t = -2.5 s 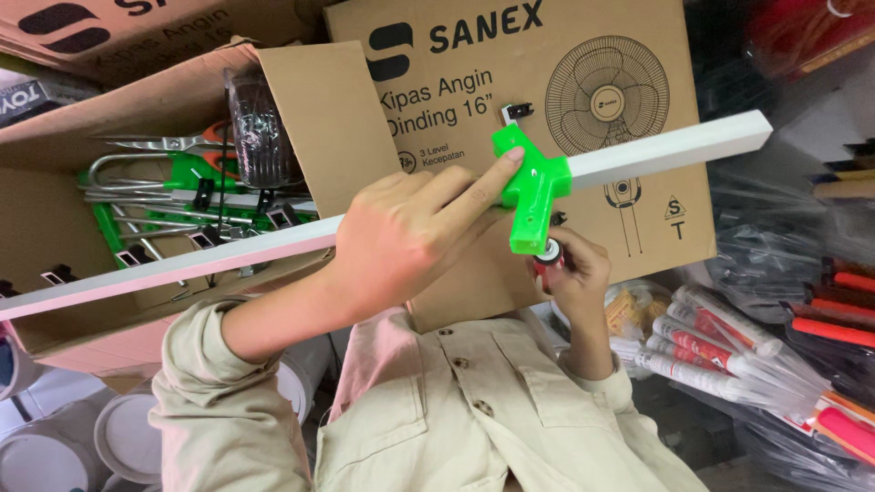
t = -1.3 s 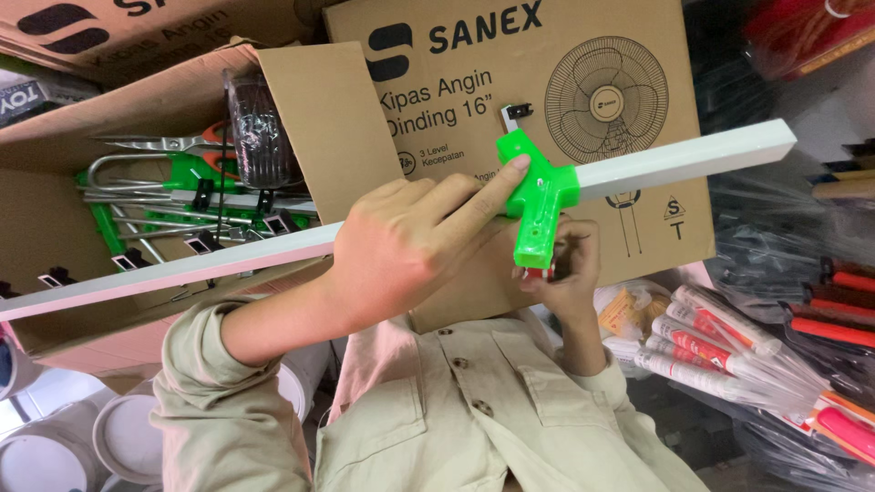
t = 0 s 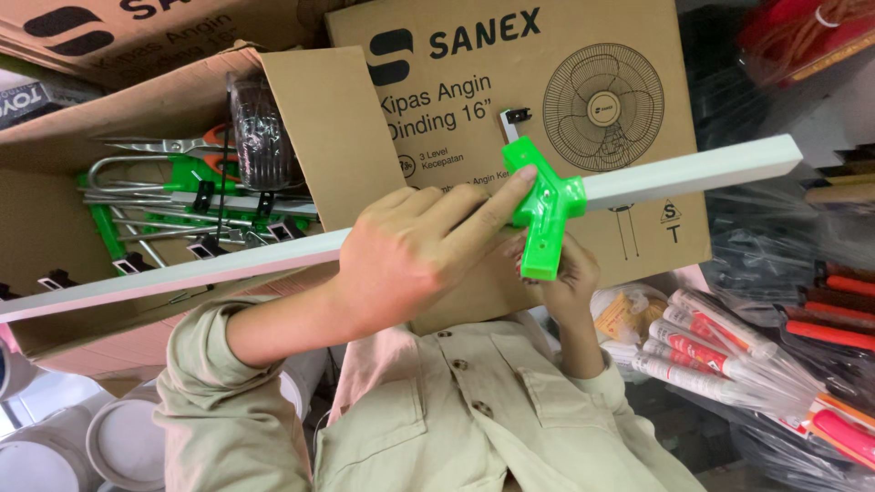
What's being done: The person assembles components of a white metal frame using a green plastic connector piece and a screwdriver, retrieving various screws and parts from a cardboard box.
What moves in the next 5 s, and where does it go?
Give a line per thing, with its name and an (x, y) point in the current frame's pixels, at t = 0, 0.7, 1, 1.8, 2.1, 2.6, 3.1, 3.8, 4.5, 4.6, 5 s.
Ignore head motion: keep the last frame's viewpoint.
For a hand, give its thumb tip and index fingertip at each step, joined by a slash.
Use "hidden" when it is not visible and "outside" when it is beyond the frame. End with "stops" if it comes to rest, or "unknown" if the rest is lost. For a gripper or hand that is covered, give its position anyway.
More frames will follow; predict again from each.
long white metal bar with green connector: (407, 232) (399, 231) (397, 234) (395, 238) (344, 253) (323, 242) (349, 225) (351, 223) (344, 222) (345, 221) (333, 231)
red and white screwdriver: (530, 277) (529, 280) (541, 278) (554, 287) (546, 301) (555, 286) (570, 263) (578, 292) (549, 261) stops
left hand: (506, 228)/(525, 167) (502, 226)/(520, 164) (494, 235)/(520, 171) (491, 232)/(525, 175) (497, 231)/(516, 166) (497, 218)/(521, 158) (492, 221)/(515, 156) (489, 210)/(508, 141) (487, 210)/(514, 153) (486, 209)/(514, 151) (470, 217)/(511, 158)
right hand: (534, 250)/(530, 235) (544, 254)/(520, 239) (509, 273)/(545, 229) (520, 260)/(544, 236) (538, 254)/(522, 237) (520, 243)/(539, 219) (529, 239)/(552, 214) (519, 263)/(537, 241) (521, 203)/(535, 187) (508, 204)/(523, 196) (450, 214)/(452, 179)

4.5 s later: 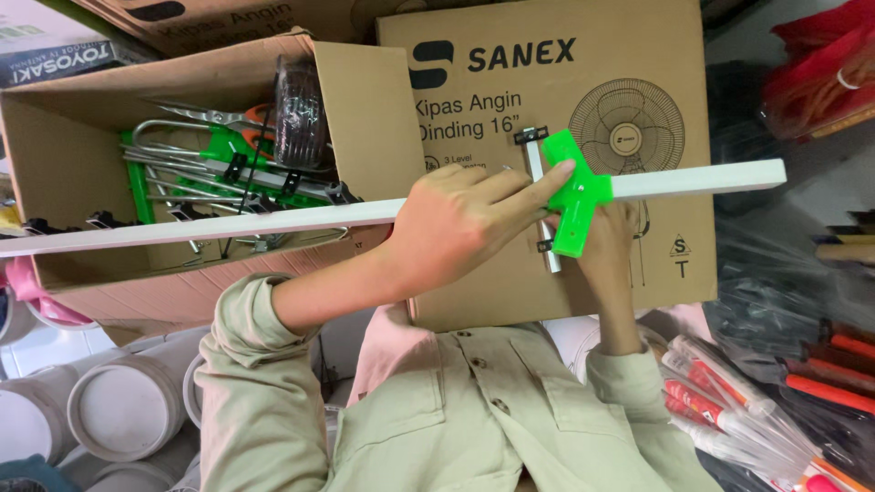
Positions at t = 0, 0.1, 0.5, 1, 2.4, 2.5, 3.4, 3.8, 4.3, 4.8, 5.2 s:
long white metal bar with green connector: (396, 210) (397, 210) (383, 219) (367, 218) (364, 228) (365, 228) (370, 230) (368, 231) (369, 230) (387, 194) (389, 201)
left hand: (530, 217)/(568, 166) (529, 216)/(567, 165) (510, 222)/(560, 171) (530, 222)/(553, 171) (535, 229)/(538, 198) (534, 232)/(539, 198) (535, 238)/(544, 203) (536, 239)/(543, 205) (538, 240)/(544, 206) (542, 201)/(548, 164) (536, 195)/(538, 158)
right hand: (550, 219)/(566, 205) (538, 217)/(554, 212) (481, 220)/(488, 187) (570, 311)/(569, 300) (569, 214)/(585, 189) (572, 217)/(586, 192) (580, 227)/(589, 203) (576, 224)/(590, 197) (574, 233)/(591, 203) (594, 312)/(620, 312) (540, 216)/(550, 204)

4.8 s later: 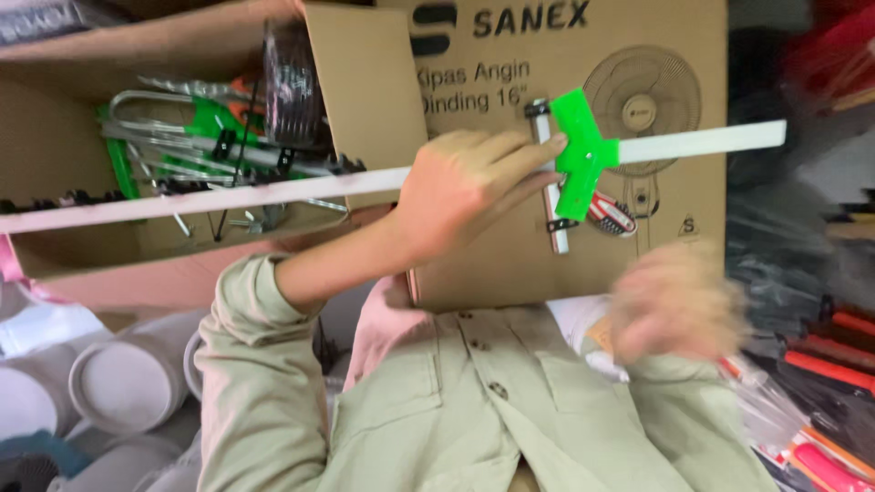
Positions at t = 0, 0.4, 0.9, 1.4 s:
long white metal bar with green connector: (388, 180) (391, 186) (384, 193) (381, 200)
left hand: (543, 187)/(549, 150) (538, 181)/(541, 142) (538, 198)/(544, 163) (533, 199)/(543, 166)
right hand: (595, 297)/(620, 297) (536, 207)/(546, 194) (522, 171)/(526, 148) (519, 177)/(522, 160)

